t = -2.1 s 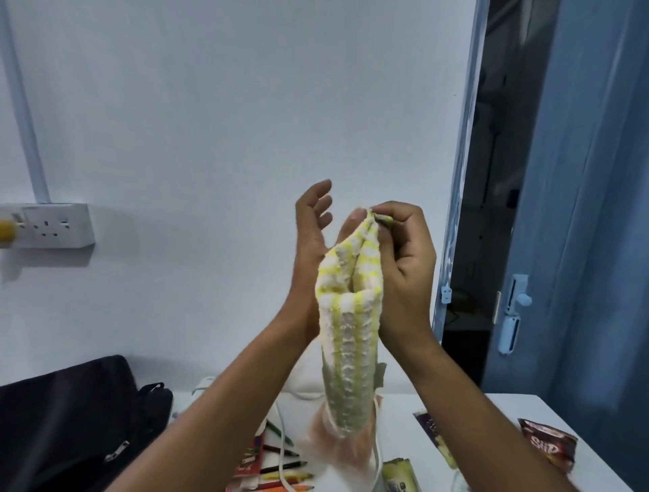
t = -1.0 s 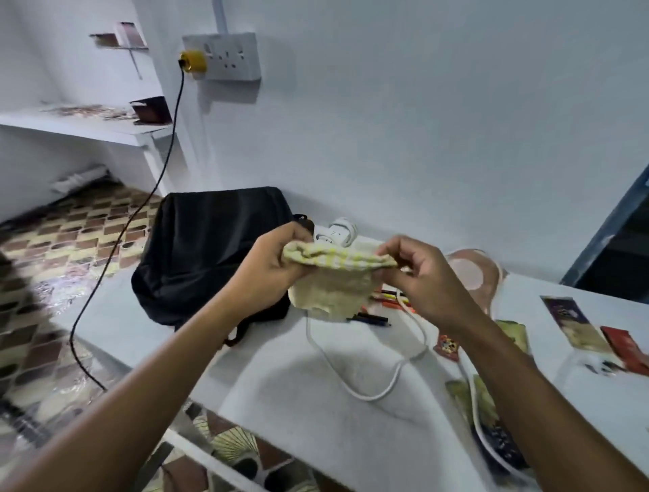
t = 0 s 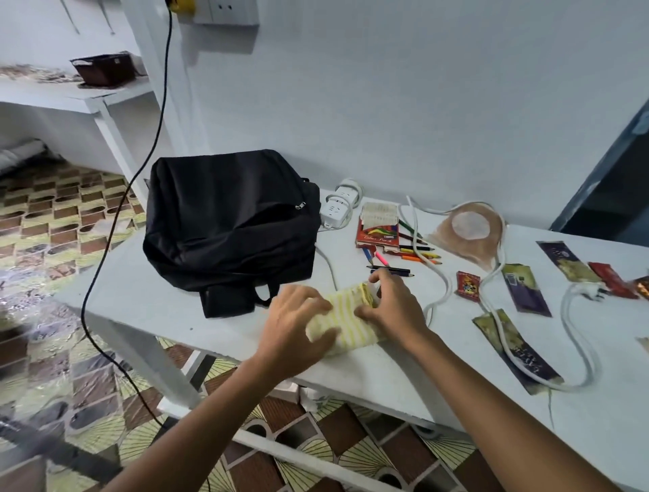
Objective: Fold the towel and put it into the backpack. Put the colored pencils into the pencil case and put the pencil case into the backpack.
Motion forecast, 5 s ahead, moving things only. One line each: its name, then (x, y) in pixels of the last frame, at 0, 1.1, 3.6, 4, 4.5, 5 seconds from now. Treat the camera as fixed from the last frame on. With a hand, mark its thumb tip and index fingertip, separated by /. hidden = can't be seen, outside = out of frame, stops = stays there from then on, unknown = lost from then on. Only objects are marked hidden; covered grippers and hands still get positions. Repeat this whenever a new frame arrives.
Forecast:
yellow and white striped towel: (343, 319) (301, 201) (234, 196) (222, 204) hidden hidden
black backpack: (231, 225) (234, 232) (235, 183) (241, 209) (227, 230) (231, 225)
left hand: (337, 327)/(327, 307) (241, 228)/(233, 220) (208, 63)/(208, 54) (204, 89)/(205, 85) (267, 168)/(263, 167) (385, 240)/(390, 229)
right hand: (355, 308)/(369, 283) (305, 210)/(304, 192) (232, 195)/(238, 200) (234, 205)/(235, 203) (313, 235)/(300, 228) (450, 250)/(440, 239)

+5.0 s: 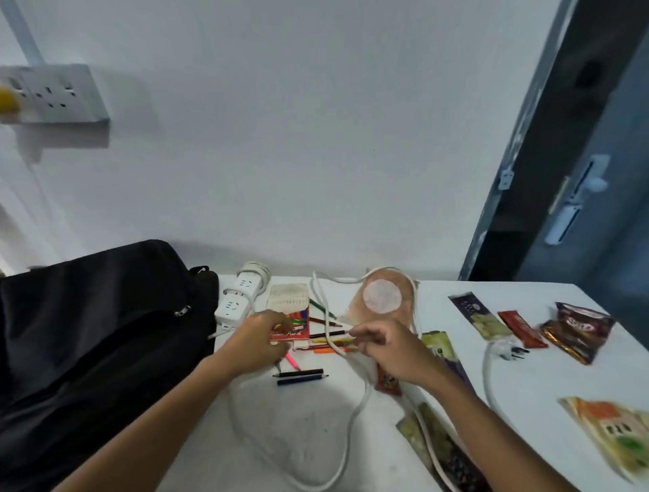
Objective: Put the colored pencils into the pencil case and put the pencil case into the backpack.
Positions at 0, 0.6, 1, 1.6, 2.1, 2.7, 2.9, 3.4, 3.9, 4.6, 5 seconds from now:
red colour pencil box: (289, 311) (292, 307) (281, 319) (264, 367) (265, 373) (260, 375) (257, 377) (257, 371) (255, 374) (257, 374) (261, 372)
left hand: (289, 341)/(294, 325) (286, 322)/(272, 299) (261, 332)/(252, 311) (239, 404)/(240, 377) (245, 424)/(244, 380) (250, 422)/(239, 387) (243, 413)/(236, 385) (252, 422)/(234, 386) (246, 414)/(237, 387) (255, 419)/(243, 390) (256, 422)/(246, 389)
right hand: (358, 344)/(346, 332) (315, 332)/(303, 319) (305, 353)/(300, 317) (282, 416)/(271, 390) (288, 400)/(284, 396) (282, 416)/(278, 411) (282, 413)/(276, 408) (282, 409)/(279, 406) (281, 409)/(276, 406) (285, 406)/(299, 394) (282, 406)/(298, 379)

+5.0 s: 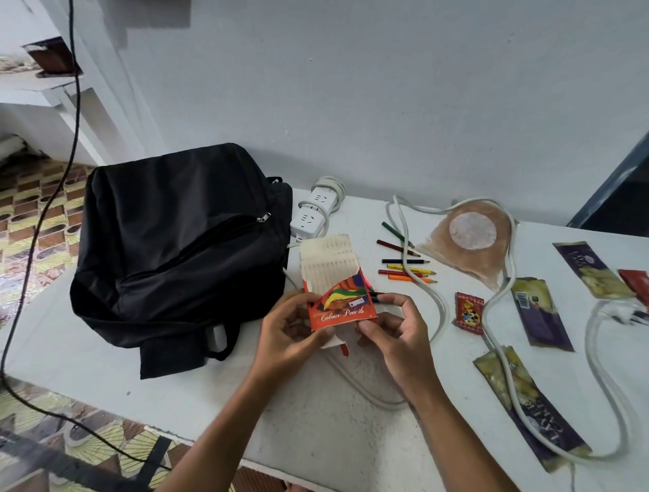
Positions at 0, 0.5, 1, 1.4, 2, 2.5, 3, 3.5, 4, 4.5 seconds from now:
red colour pencil box: (336, 286) (325, 286) (314, 298) (295, 272) (302, 250) (300, 269) stops
pink pencil: (360, 277) (360, 277) (360, 277) (355, 270) (345, 205) (327, 240) (319, 254) (313, 242) (313, 243) (313, 248)
light blue pencil: hidden hidden (344, 271) (344, 271) (344, 271) (344, 271) (344, 271) (340, 266) (344, 218) (320, 240)
left hand: (335, 329)/(324, 298) (314, 315)/(305, 296) (308, 295)/(297, 266) (287, 265)/(294, 238) (302, 262)/(301, 213) (298, 280)/(301, 234) (296, 274)/(295, 230) stops
right hand: (359, 320)/(377, 299) (365, 314)/(374, 309) (352, 308)/(345, 295) (362, 281)/(371, 283) (369, 215)/(367, 213) (339, 233)/(336, 227) (328, 245)/(328, 241) (345, 261)/(353, 265) (352, 230)/(353, 232) (328, 223)/(327, 222)

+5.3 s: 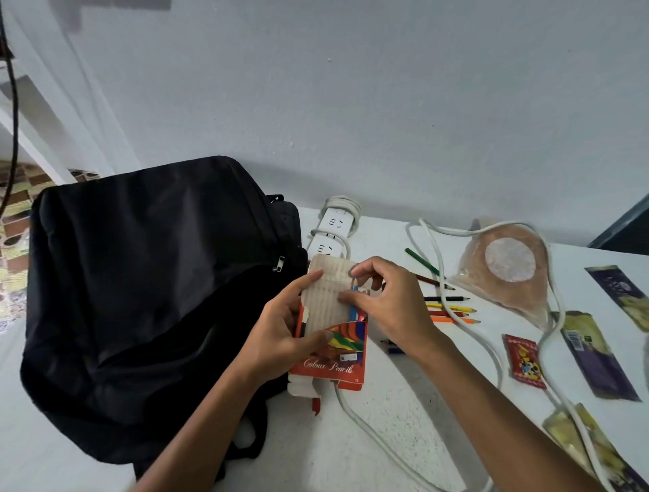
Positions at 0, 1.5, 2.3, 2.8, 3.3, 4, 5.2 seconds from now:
pink pencil: (362, 313) (363, 302) stops
black pencil: (388, 342) (387, 334) (353, 295) (350, 307) (352, 301) (352, 309) (353, 301)
dark blue pencil: (396, 350) (396, 350) (396, 350) (396, 350) (408, 360) (356, 290) (347, 301)
right hand: (337, 288)/(353, 276) (386, 334)/(390, 332) (352, 272)/(357, 263) (359, 288)/(346, 281) (420, 365)/(414, 355) (353, 271)/(357, 277) (392, 276)/(386, 268)

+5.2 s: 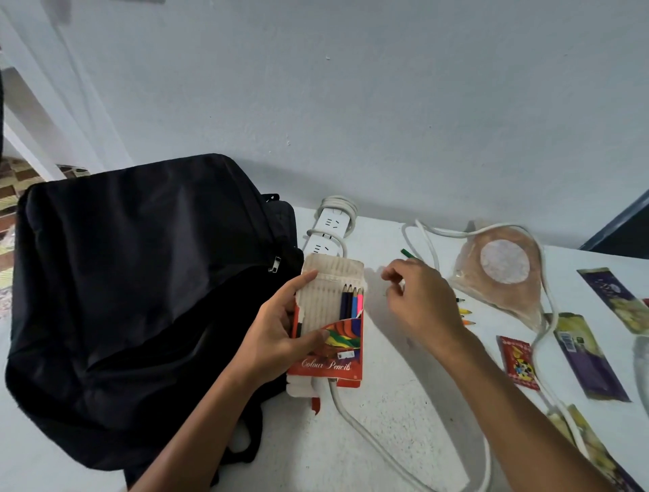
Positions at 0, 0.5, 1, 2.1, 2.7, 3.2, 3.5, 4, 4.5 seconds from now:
dark purple pencil: hidden hidden (377, 313) (346, 298) (339, 309) (336, 303) (336, 302) (336, 303) (336, 310)
brown pencil: (428, 286) (428, 286) (428, 286) (428, 286) (428, 286) (428, 286) (404, 280) (371, 256) (337, 280)
right hand: (389, 278)/(383, 270) (421, 292)/(409, 292) (380, 303)/(368, 295) (350, 275)/(347, 280) (328, 291)/(337, 282) (429, 282)/(412, 276) (424, 279)/(413, 279) (373, 256)/(362, 243) (341, 266)/(339, 270)

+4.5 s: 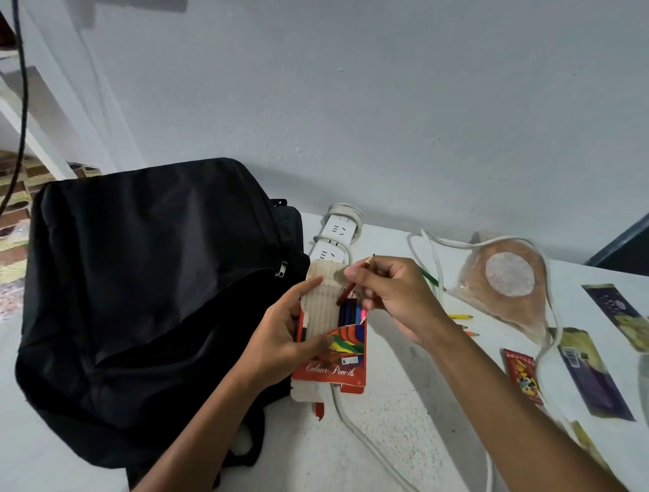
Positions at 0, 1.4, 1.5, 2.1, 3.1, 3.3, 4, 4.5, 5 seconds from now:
brown pencil: (351, 287) (336, 307) (336, 306) (336, 312) hidden hidden (343, 308) (344, 307) hidden
green pencil: (429, 277) (405, 266) (406, 266) (332, 295) (333, 299) (333, 301) (334, 309) (334, 309) hidden
yellow pencil: (460, 317) (460, 317) (460, 317) (460, 317) (460, 317) (460, 317) (401, 292) (368, 278) (326, 320)
right hand: (347, 272)/(345, 276) (421, 282)/(407, 266) (424, 279)/(412, 273) (343, 290)/(326, 292) (343, 329)/(326, 327) (345, 323)/(322, 313) (432, 307)/(424, 305) (373, 278)/(353, 271) (332, 312)/(321, 320)

